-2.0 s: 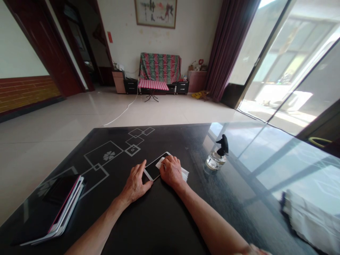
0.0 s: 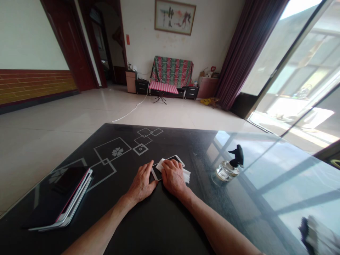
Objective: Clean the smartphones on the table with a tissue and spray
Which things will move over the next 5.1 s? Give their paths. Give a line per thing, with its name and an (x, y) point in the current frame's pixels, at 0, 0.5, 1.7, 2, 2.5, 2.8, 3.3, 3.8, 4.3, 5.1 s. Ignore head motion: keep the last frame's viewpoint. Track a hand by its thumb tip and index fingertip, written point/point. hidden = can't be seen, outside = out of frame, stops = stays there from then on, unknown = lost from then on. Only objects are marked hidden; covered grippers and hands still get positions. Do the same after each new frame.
white tissue: (173, 171) (181, 165) (176, 170) (166, 176) (176, 169) (177, 166) (168, 177) (179, 172) (174, 172) (171, 169)
right hand: (164, 169)/(161, 167) (173, 161)/(170, 161) (171, 165)/(168, 165) (160, 174)/(155, 173) (171, 163)/(168, 162) (174, 162)/(170, 161) (163, 172)/(162, 174) (174, 165)/(172, 165) (168, 166)/(164, 165) (163, 168)/(159, 165)

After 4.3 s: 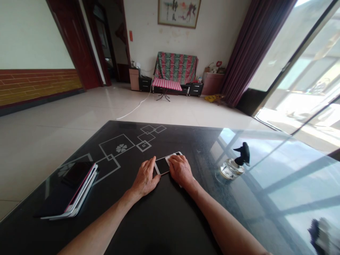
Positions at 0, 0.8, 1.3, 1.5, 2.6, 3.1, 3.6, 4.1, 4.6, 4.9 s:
white tissue: (177, 169) (174, 166) (175, 168) (181, 165) (181, 166) (180, 167) (177, 166) (181, 171) (183, 171) (180, 166)
left hand: (157, 174)/(156, 156) (157, 173)/(156, 155) (157, 174)/(155, 155) (157, 174)/(155, 156) (161, 177)/(159, 156) (162, 179)/(163, 159) (167, 182)/(163, 159) (165, 182)/(163, 158) (165, 182)/(163, 157) (168, 183)/(163, 158)
right hand: (171, 162)/(167, 162) (166, 165)/(162, 162) (169, 161)/(167, 161) (177, 157)/(175, 157) (175, 158)/(174, 157) (175, 159)/(173, 158) (172, 160)/(168, 159) (167, 164)/(163, 164) (168, 167)/(164, 166) (173, 158)/(168, 157)

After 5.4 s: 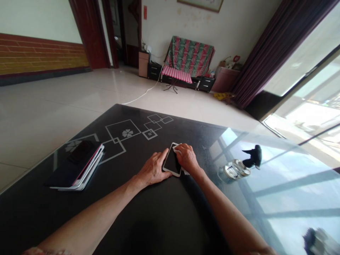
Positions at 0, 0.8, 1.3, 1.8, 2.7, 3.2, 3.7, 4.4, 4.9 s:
white tissue: (184, 161) (181, 170) (181, 155) (183, 169) (187, 172) (189, 172) (193, 168) (192, 165) (192, 158)
left hand: (171, 172)/(170, 149) (171, 174)/(167, 158) (171, 174)/(167, 159) (168, 175)/(168, 160) (157, 165)/(167, 160) (158, 165)/(167, 160) (167, 168)/(168, 159) (170, 172)/(169, 159) (170, 172)/(169, 159)
right hand: (179, 152)/(174, 150) (176, 163)/(167, 162) (175, 149)/(169, 150) (176, 166)/(168, 166) (176, 173)/(170, 175) (178, 173)/(174, 176) (184, 165)/(178, 166) (181, 163)/(174, 161) (182, 158)/(178, 150)

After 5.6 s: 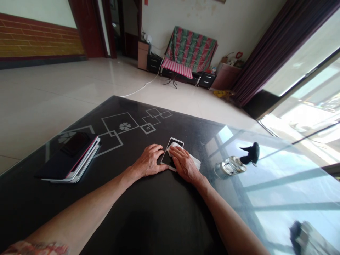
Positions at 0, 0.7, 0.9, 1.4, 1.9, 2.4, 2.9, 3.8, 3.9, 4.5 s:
white tissue: (185, 157) (189, 153) (190, 154) (187, 159) (184, 151) (182, 155) (182, 163) (187, 161) (189, 165) (188, 160)
left hand: (167, 167)/(166, 153) (167, 167)/(166, 154) (166, 168)/(166, 155) (165, 172)/(171, 161) stops
right hand: (175, 158)/(169, 151) (178, 154)/(174, 146) (181, 153)/(176, 146) (177, 159)/(169, 153) (175, 151)/(169, 145) (174, 153)/(168, 148) (175, 159)/(168, 154) (182, 162)/(174, 153) (184, 165)/(174, 155) (180, 160)/(171, 152)

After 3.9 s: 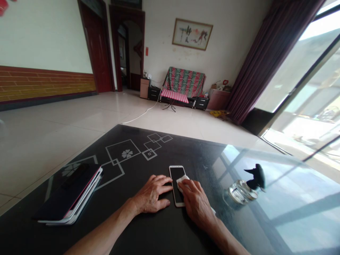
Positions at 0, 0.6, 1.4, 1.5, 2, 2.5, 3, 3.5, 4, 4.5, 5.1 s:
white tissue: (193, 193) (192, 187) (194, 205) (196, 213) (187, 197) (185, 189) (194, 205) (195, 201) (199, 214) (193, 200) (198, 212)
right hand: (188, 193)/(176, 183) (184, 188)/(173, 179) (186, 190)/(180, 193) (186, 196)/(182, 199) (180, 187)/(173, 187) (181, 184)/(173, 182) (184, 189)/(179, 191) (184, 184)/(180, 185) (188, 194)/(182, 197) (184, 182)/(179, 182) (188, 197)/(182, 196)

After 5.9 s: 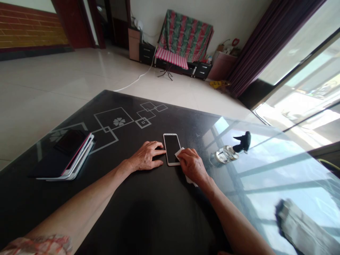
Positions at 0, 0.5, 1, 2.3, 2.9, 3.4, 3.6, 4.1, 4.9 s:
white tissue: (186, 167) (186, 166) (185, 157) (186, 152) (181, 148) (182, 149) (178, 148) (178, 144) (181, 147)
right hand: (182, 158)/(175, 158) (180, 156)/(175, 156) (180, 155)/(173, 152) (177, 152)/(173, 144) (172, 144)/(169, 142) (174, 142)/(170, 142) (166, 145)/(162, 144) (168, 143)/(164, 139) (170, 141)/(166, 141)

